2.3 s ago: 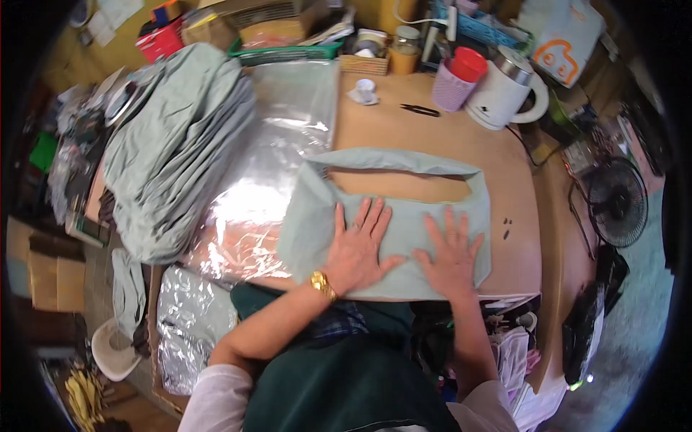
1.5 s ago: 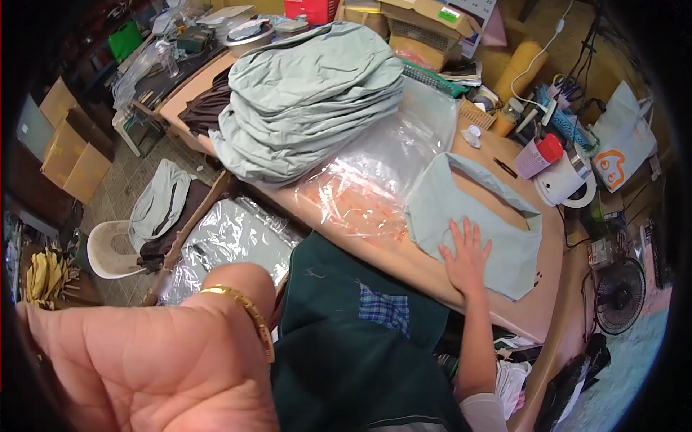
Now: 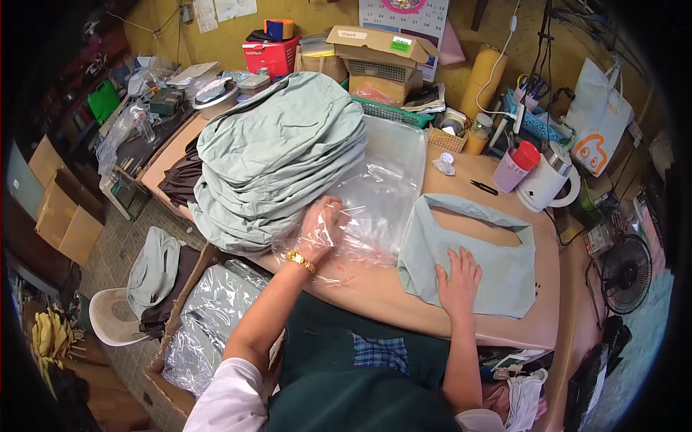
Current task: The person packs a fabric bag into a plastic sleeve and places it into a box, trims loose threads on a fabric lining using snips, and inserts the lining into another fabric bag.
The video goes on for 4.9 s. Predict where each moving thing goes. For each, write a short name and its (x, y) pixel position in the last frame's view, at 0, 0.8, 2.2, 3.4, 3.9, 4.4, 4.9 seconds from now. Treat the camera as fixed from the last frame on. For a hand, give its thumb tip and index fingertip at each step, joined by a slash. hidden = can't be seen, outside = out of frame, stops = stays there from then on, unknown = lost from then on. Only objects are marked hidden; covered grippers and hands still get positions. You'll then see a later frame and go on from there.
clear plastic sleeve: (362, 205) (354, 201) (333, 236) (350, 315) (340, 316) (340, 317) (355, 322)
left hand: (347, 218)/(344, 201) (327, 240)/(327, 213) (346, 331)/(346, 301) (352, 283)/(350, 288) (348, 279)/(352, 283) (380, 303)/(370, 294) (379, 320)/(378, 327)
right hand: (442, 270)/(453, 252) (332, 221)/(347, 194) (350, 288)/(342, 289) (403, 306)/(412, 306) (413, 295)/(421, 305) (394, 301)/(399, 305) (424, 300)/(425, 308)

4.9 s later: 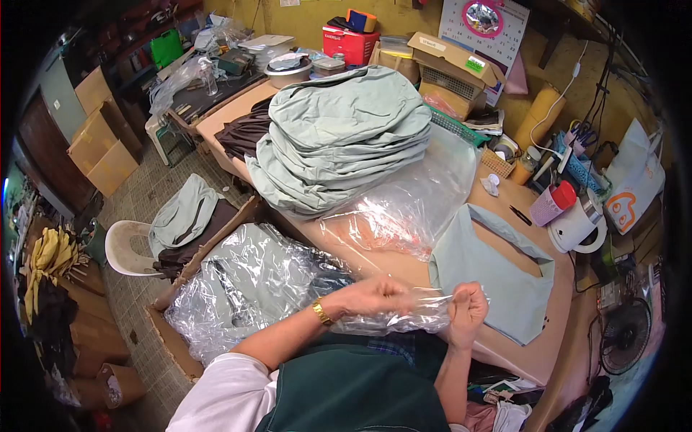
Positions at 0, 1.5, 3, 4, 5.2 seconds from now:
clear plastic sleeve: (378, 306) (353, 287) (393, 301) (395, 292) (421, 290)
left hand: (412, 301)/(408, 309) (378, 221)/(376, 230) (350, 230)/(358, 245) (337, 209)/(345, 216) (344, 265)/(356, 264)
right hand: (456, 291)/(454, 300) (365, 352)/(371, 347) (475, 350)/(474, 356) (494, 326)/(477, 330) (514, 315)/(492, 327)

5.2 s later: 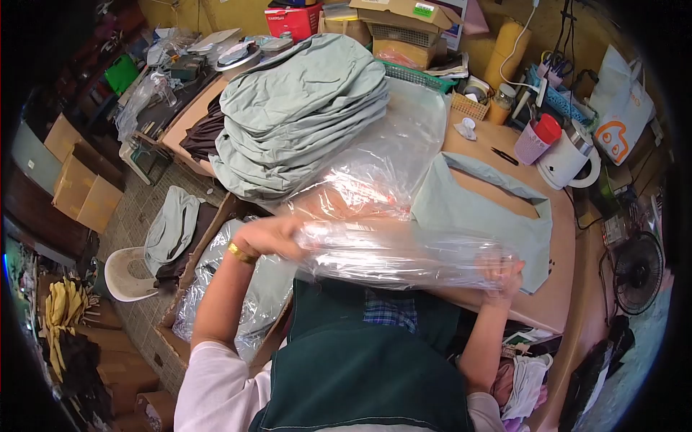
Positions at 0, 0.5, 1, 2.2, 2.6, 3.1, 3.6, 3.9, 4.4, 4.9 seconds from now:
pale green fabric shoulder bag: (480, 225) (480, 225) (480, 225) (511, 274) (474, 243) (483, 250) (517, 210) (441, 149) (559, 231) (531, 262)
clear plastic sleeve: (398, 255) (403, 271) (476, 124) (559, 230) (380, 153) (372, 156) (435, 134) (464, 144) (568, 242) (526, 259)
left hand: (310, 243)/(326, 239) (308, 268)/(324, 260) (416, 187)/(429, 194) (481, 294)/(484, 260) (267, 157)/(300, 155) (301, 198)/(319, 156) (386, 149)/(455, 96) (491, 257)/(516, 240) (477, 268)/(492, 247) (447, 345)/(465, 323)
right hand: (510, 266)/(489, 283) (523, 298)/(502, 269) (504, 225)/(508, 211) (512, 244)/(511, 239) (476, 218)/(475, 212) (477, 222)/(480, 214) (544, 247)/(553, 234) (457, 206)/(465, 194) (600, 209)/(602, 200) (504, 250)/(507, 230)

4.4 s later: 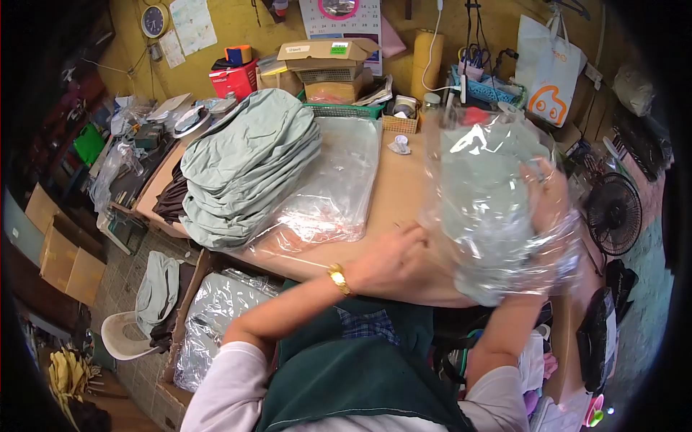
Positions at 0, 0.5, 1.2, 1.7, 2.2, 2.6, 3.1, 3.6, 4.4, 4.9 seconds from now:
pale green fabric shoulder bag: (492, 205) (480, 243) (413, 288) (431, 253) (469, 242) (477, 238) (478, 252) (448, 261) (424, 266) (433, 263)
clear plastic sleeve: (497, 211) (466, 242) (414, 276) (431, 267) (468, 244) (476, 249) (475, 272) (449, 278) (438, 276) (437, 275)
left hand: (418, 261)/(426, 239) (415, 338)/(430, 316) (476, 230)/(459, 210) (517, 293)/(507, 285) (415, 265)/(405, 227) (419, 280)/(417, 279) (413, 302)/(410, 320) (386, 293)/(380, 310) (356, 258)/(362, 269) (387, 269)/(381, 254)
right hand: (519, 168)/(523, 160) (441, 239)/(440, 221) (371, 254)/(380, 221) (407, 230)/(418, 201) (420, 224)/(426, 205) (427, 198)/(444, 183) (426, 224)/(436, 205) (386, 261)/(388, 230) (425, 235)/(441, 205) (430, 237)/(447, 210)

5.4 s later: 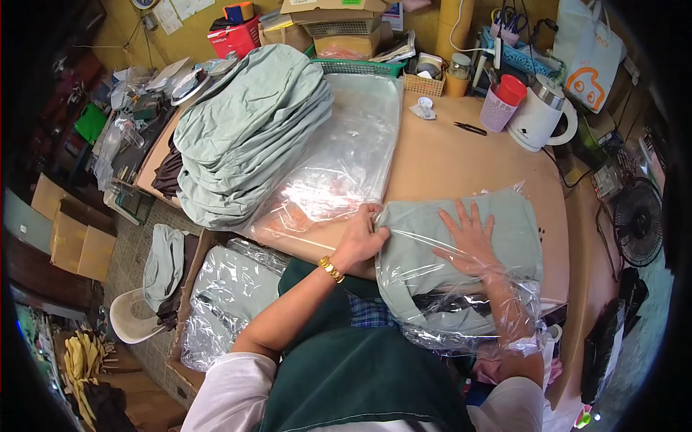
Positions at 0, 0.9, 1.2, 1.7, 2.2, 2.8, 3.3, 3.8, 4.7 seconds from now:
pale green fabric shoulder bag: (456, 254) (460, 251) (446, 255) (362, 191) (370, 191) (381, 232) (394, 214) (394, 214) (500, 182)
clear plastic sleeve: (460, 270) (477, 263) (459, 268) (422, 210) (393, 195) (435, 240) (452, 217) (452, 217) (579, 163)
left hand: (389, 232)/(375, 213) (402, 261)/(396, 258) (388, 232)/(387, 249) (293, 181)/(302, 195) (308, 206)/(318, 211) (319, 211)/(316, 197) (402, 182)/(390, 151) (401, 185)/(388, 154) (325, 145)/(321, 144)
right hand: (436, 252)/(446, 212) (472, 209)/(493, 180) (451, 277)/(469, 238) (503, 211)/(465, 217) (483, 213)/(471, 195) (521, 245)/(514, 245) (599, 271)/(598, 263) (542, 237)/(560, 233) unknown

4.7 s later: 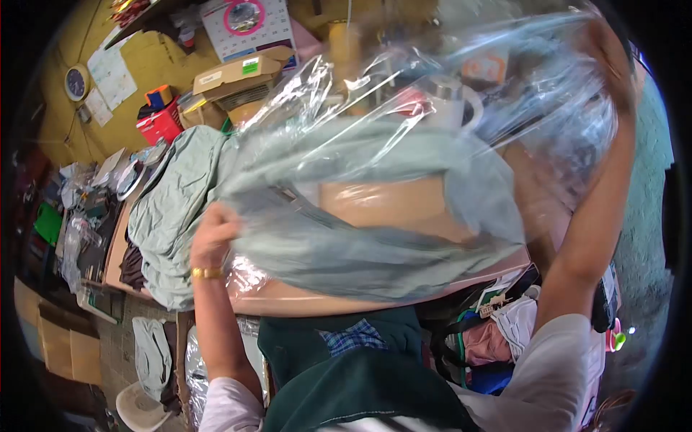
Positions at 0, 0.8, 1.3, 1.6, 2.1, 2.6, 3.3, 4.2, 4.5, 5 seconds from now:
pale green fabric shoulder bag: (357, 205) (249, 185) (313, 247) stops
clear plastic sleeve: (411, 162) (322, 147) (367, 236) (374, 233) (353, 219) (343, 219) (339, 227) (363, 235) (352, 266) (344, 254)
left hand: (248, 215)/(246, 214) (207, 183)/(220, 193) (315, 196)/(301, 178) (331, 203)/(311, 183) (353, 136)/(353, 117) (253, 132)/(247, 126) (231, 146)/(223, 141) (226, 108)/(235, 109) (373, 166)/(362, 96) (377, 235)/(387, 182)
right hand: (582, 19)/(561, 10) (527, 42)/(524, 50) (473, 229)/(478, 229) (480, 219)/(481, 215) (452, 181)/(457, 179) (483, 184)/(479, 178) (485, 154)/(483, 168) (502, 190)/(506, 194) (455, 169)/(448, 171) (419, 195)/(420, 197)

